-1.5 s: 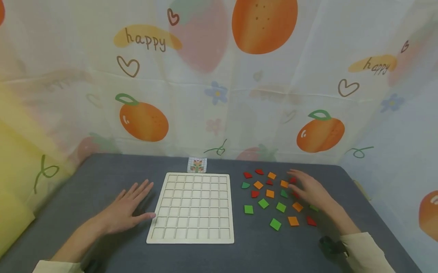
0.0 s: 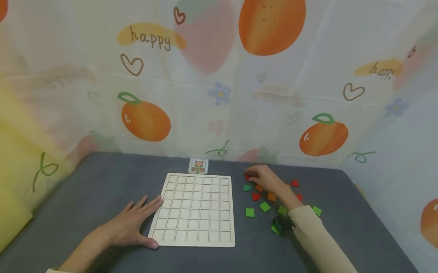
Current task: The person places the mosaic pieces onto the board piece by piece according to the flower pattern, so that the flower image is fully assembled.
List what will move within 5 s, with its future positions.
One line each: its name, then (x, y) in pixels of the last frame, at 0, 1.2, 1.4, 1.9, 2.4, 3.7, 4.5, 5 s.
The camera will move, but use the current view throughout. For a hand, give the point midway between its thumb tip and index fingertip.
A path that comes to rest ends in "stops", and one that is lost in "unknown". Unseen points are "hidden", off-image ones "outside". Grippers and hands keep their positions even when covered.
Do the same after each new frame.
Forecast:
red quarter-circle tile: (248, 177) (243, 179) (237, 180) (222, 181) (209, 181) (189, 187) stops
right hand: (243, 176) (234, 173) (228, 174) (214, 176) (201, 176) (180, 181) (183, 181) (200, 177)

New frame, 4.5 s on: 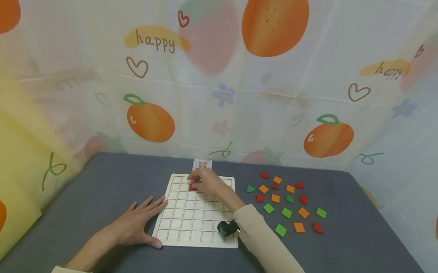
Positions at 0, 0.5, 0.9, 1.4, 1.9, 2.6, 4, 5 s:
small red triangle tile: (275, 187) (275, 187) (275, 187) hidden hidden (274, 186) (273, 186) (235, 179)
right hand: (186, 182) (203, 177) (223, 174) (248, 172) (260, 172) (264, 178) (264, 181) (230, 176)

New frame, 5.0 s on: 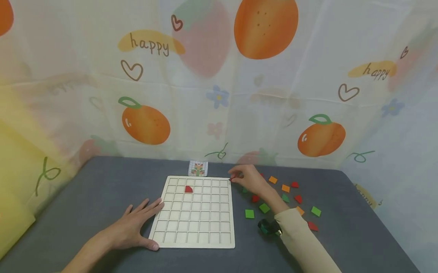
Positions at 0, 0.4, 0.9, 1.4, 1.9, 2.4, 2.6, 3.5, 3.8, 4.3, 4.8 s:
small red triangle tile: (231, 180) (219, 183) (202, 185) (197, 187) stops
right hand: (226, 177) (214, 179) (197, 181) (192, 183) (193, 184) (194, 183) (195, 182) (242, 172) (253, 172) (256, 173) (251, 175)

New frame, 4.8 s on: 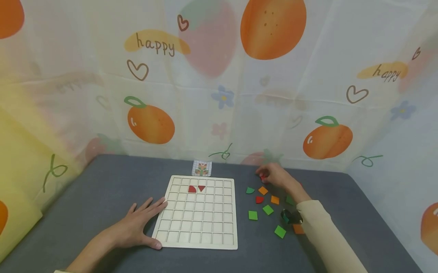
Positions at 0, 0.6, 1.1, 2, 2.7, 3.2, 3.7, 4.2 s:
red quarter-circle tile: (264, 176) (262, 175) (256, 174) (231, 180) (212, 188) stops
right hand: (255, 177) (255, 176) (250, 175) (225, 176) (208, 182) stops

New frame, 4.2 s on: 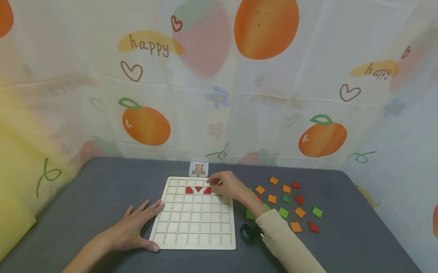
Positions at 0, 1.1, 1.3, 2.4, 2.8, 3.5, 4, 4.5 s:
orange square tile: (274, 180) (273, 181) (273, 181) (269, 180) (260, 180) (242, 179) (224, 183) (212, 190)
right hand: (206, 185) (263, 174) (267, 176) (265, 175) (256, 174) (237, 174) (220, 178) (206, 185)

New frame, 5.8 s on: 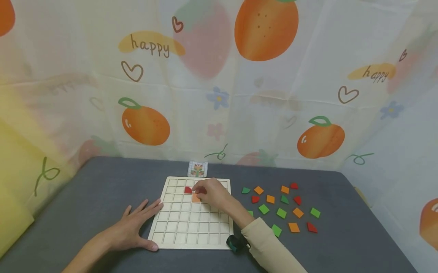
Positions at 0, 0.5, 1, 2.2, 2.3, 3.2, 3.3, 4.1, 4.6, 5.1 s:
orange square tile: (259, 190) (259, 190) (259, 190) (259, 190) (259, 190) (256, 188) (253, 188) (234, 190) (222, 193) (211, 195)
right hand: (191, 193) (192, 192) (210, 186) (252, 188) (253, 188) (251, 183) (248, 182) (229, 184) (217, 186) (206, 189)

